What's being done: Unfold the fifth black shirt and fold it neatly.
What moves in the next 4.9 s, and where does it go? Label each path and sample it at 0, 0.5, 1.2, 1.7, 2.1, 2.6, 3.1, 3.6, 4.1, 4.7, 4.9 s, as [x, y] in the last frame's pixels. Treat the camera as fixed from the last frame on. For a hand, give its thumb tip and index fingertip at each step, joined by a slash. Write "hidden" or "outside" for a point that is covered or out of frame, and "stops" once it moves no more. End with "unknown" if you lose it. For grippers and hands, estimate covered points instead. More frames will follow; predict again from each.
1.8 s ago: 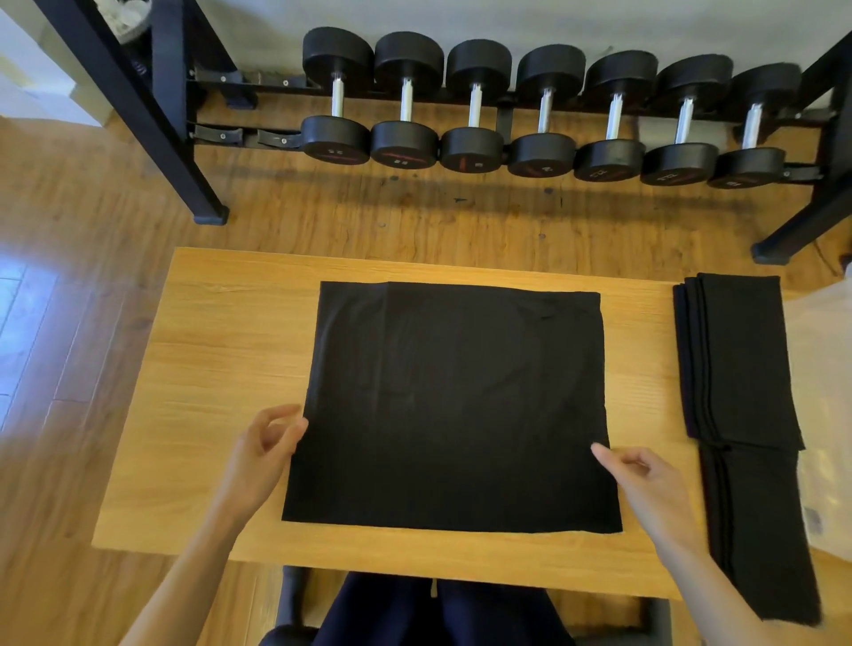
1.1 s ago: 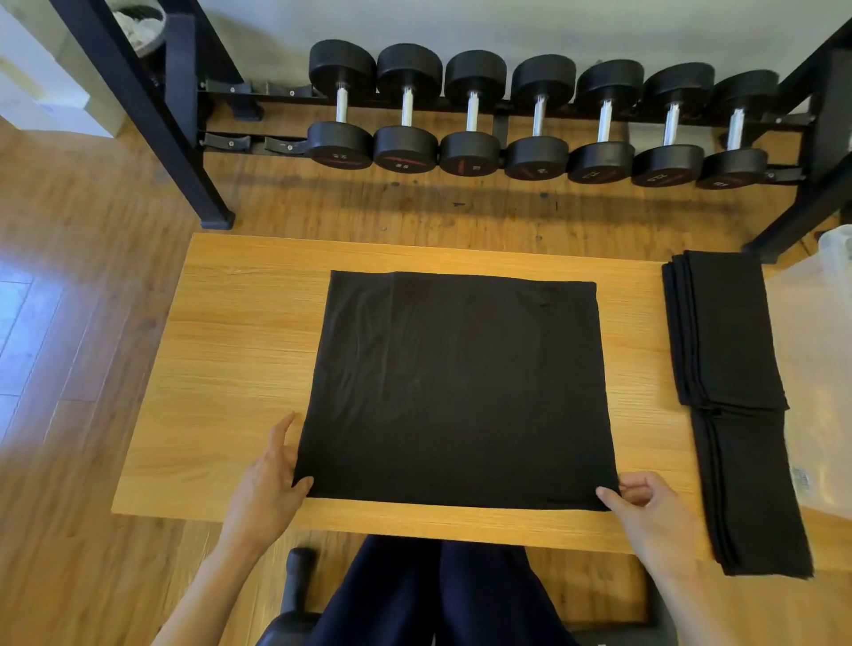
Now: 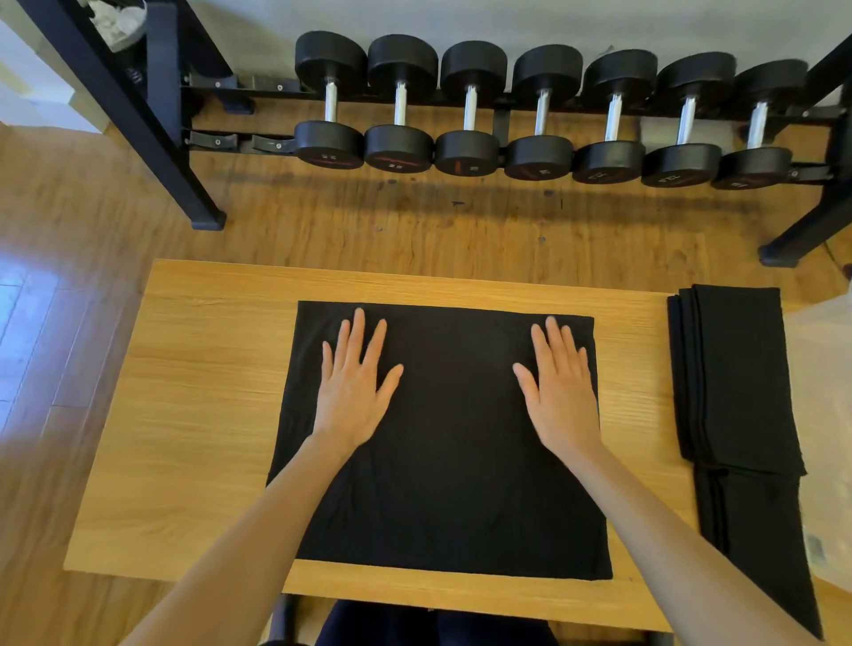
black shirt: [446, 437] [446, 437] [446, 437] [437, 434] [437, 419] [443, 383] [452, 369] [447, 358] [446, 356] [456, 369] [457, 371]
left hand: [396, 367]/[377, 323] [362, 402]/[341, 357] [287, 577]/[291, 535] [266, 557]/[276, 546] [264, 494]/[273, 498] [296, 346]/[305, 363] [389, 356]/[386, 347] [464, 409]/[458, 392] [469, 415]/[472, 397] [450, 316]/[443, 303] [455, 328]/[448, 307]
right hand: [521, 365]/[540, 328] [531, 409]/[553, 367] [564, 588]/[568, 553] [600, 600]/[584, 570] [597, 532]/[594, 536] [592, 370]/[589, 363] [547, 343]/[555, 341] [473, 399]/[462, 382] [462, 405]/[456, 395] [475, 427]/[467, 421] [474, 430]/[472, 417]

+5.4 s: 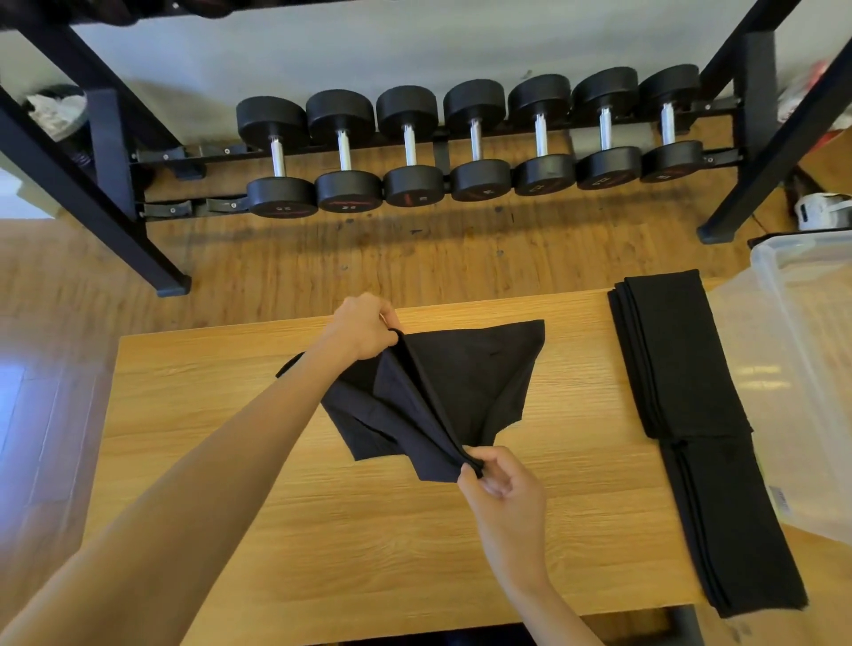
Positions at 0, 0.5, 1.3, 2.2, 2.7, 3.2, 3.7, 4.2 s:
black shirt: [426, 397] [413, 388] [364, 425] [420, 550] [436, 443] [433, 420] stops
left hand: [392, 336]/[398, 335] [351, 282]/[355, 278] [244, 231]/[255, 226] [320, 437]/[322, 434] [363, 328]/[362, 333] [357, 309]/[346, 308] [396, 368]/[386, 330] [380, 442]/[376, 399]
right hand: [460, 468]/[459, 458] [489, 435]/[487, 423] [546, 337]/[538, 314] [529, 432]/[522, 426] [492, 325]/[490, 326] [475, 299]/[489, 300] [443, 351]/[453, 312] [438, 427]/[450, 380]

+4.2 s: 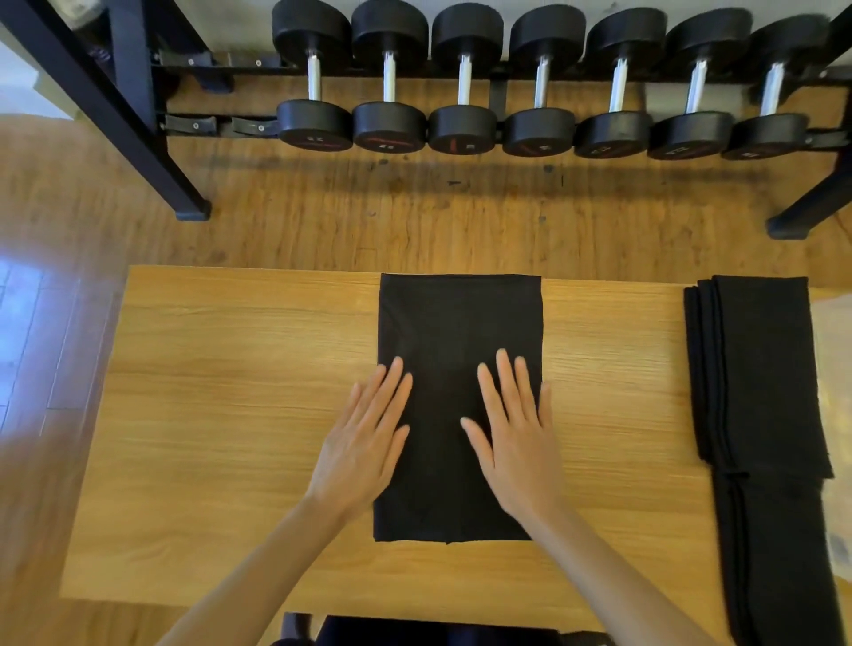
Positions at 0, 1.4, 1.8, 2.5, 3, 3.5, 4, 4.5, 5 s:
black shirt: [453, 406] [456, 417] [457, 392] [460, 368] stops
left hand: [403, 423]/[402, 375] [388, 528]/[388, 511] [407, 462]/[397, 450] [384, 360]/[382, 389] [391, 375]/[379, 381] [386, 378]/[379, 388] [387, 377]/[373, 380] [434, 421]/[430, 370] [386, 307]/[372, 279]
right hand: [469, 416]/[488, 366] [466, 533]/[481, 482] [479, 499]/[480, 468] [532, 373]/[529, 390] [538, 373]/[540, 384] [533, 376]/[538, 393] [532, 381]/[544, 393] [478, 420]/[486, 373] [541, 304]/[551, 289]

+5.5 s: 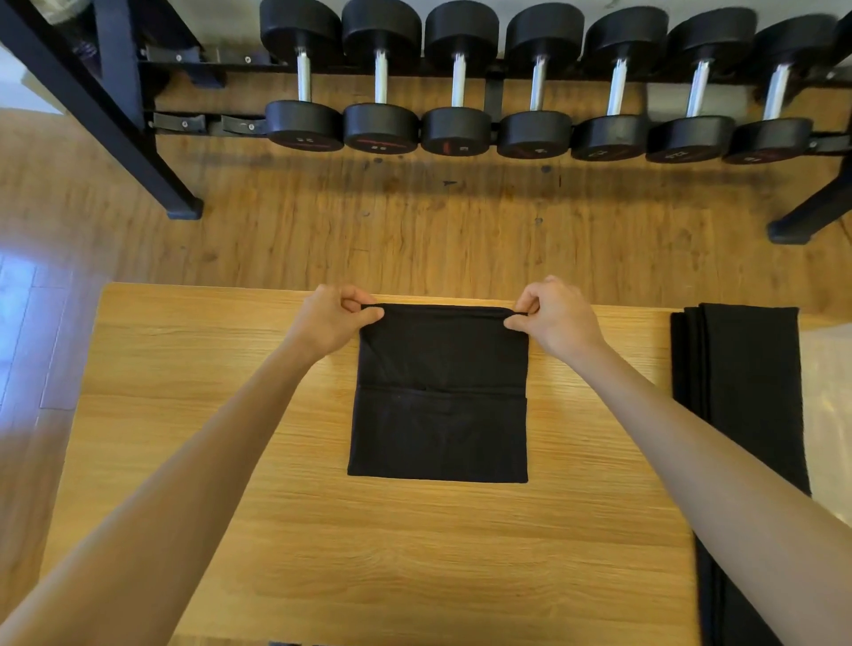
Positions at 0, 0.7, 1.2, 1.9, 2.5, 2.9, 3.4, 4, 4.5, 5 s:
black shirt: [442, 393] [435, 420] [435, 432] [429, 434] [429, 434] [431, 437] [440, 479] [680, 587] outside [819, 643]
left hand: [380, 312]/[373, 310] [360, 376]/[367, 361] [363, 471]/[368, 467] [409, 436]/[415, 387] [378, 416]/[361, 363] [381, 422]/[367, 392] [383, 451]/[379, 435] [653, 487]/[654, 454] [817, 547]/[844, 584] [797, 525]/[811, 533]
right hand: [505, 319]/[518, 315] [518, 376]/[517, 371] [510, 466]/[504, 463] [439, 443]/[442, 393] [474, 416]/[494, 364] [486, 427]/[502, 404] [500, 467]/[512, 472] [711, 625]/[723, 626] outside outside

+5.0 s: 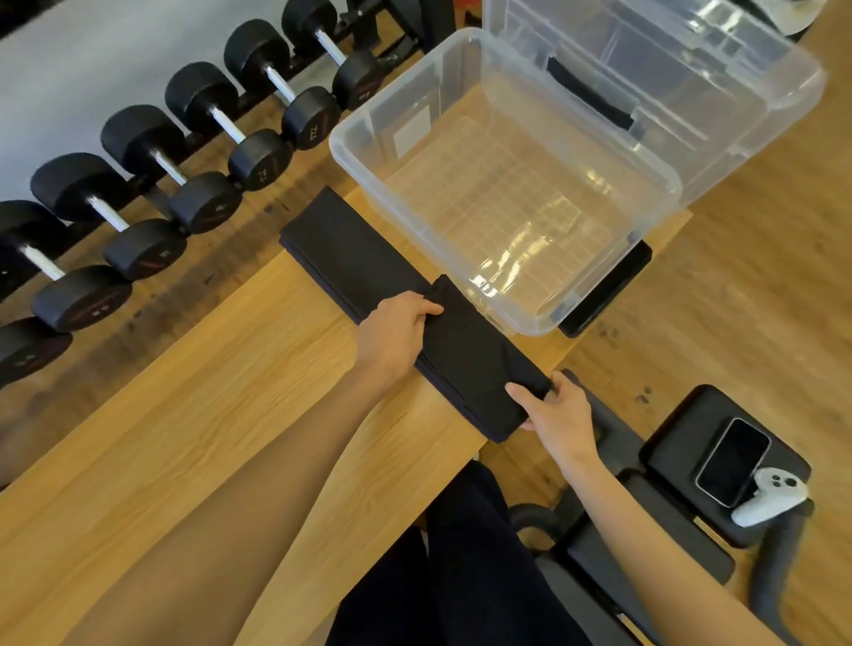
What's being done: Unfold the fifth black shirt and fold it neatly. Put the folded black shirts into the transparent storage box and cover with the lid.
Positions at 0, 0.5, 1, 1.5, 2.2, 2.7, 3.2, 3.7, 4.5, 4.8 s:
black shirt: [479, 357] [482, 357] [487, 365] [505, 380] [506, 387] [506, 397] [506, 273] [482, 143] [452, 162] [453, 162]
stack of folded black shirts: [461, 389] [461, 389] [470, 395] [497, 397] [503, 398] [506, 406] [507, 289] [486, 150] [455, 166] [456, 165]
left hand: [417, 305]/[440, 300] [420, 327]/[441, 305] [418, 342]/[444, 302] [467, 343]/[438, 304] [460, 376]/[441, 367] [431, 389]/[435, 361] [414, 283]/[384, 233] [428, 178]/[416, 140] [441, 209]/[410, 172] [436, 202]/[396, 165]
right hand: [509, 386]/[522, 384] [509, 385]/[546, 377] [518, 396]/[528, 405] [542, 406]/[553, 411] [542, 405]/[545, 401] [560, 405]/[556, 388] [571, 253]/[571, 252] [527, 100]/[527, 58] [487, 127]/[470, 100] [503, 167]/[476, 113]

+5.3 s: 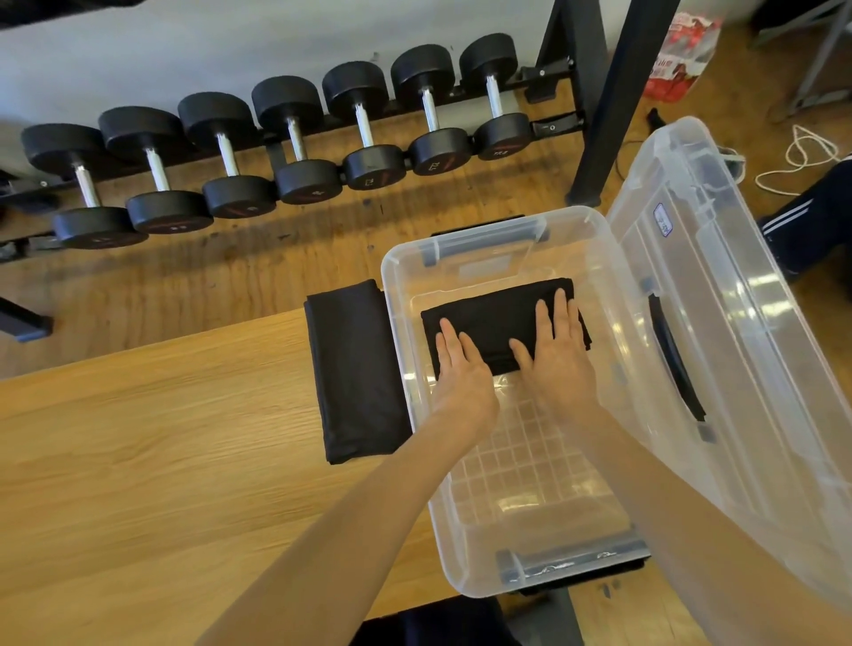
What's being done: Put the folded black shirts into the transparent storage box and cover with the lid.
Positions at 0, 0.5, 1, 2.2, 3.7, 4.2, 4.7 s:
stack of folded black shirts: [357, 370] [357, 370] [357, 370] [358, 373] [327, 391] [295, 411] [254, 439]
left hand: [469, 385]/[456, 326] [471, 345]/[484, 310] [324, 372]/[348, 338] [358, 330]/[353, 296] [306, 352]/[312, 327] [263, 386]/[272, 372] [205, 421]/[234, 404]
right hand: [517, 336]/[546, 299] [502, 349]/[514, 326] [377, 398]/[387, 373] [376, 423]/[393, 418] [360, 434]/[369, 434] [325, 436]/[355, 439] [289, 458]/[313, 450]

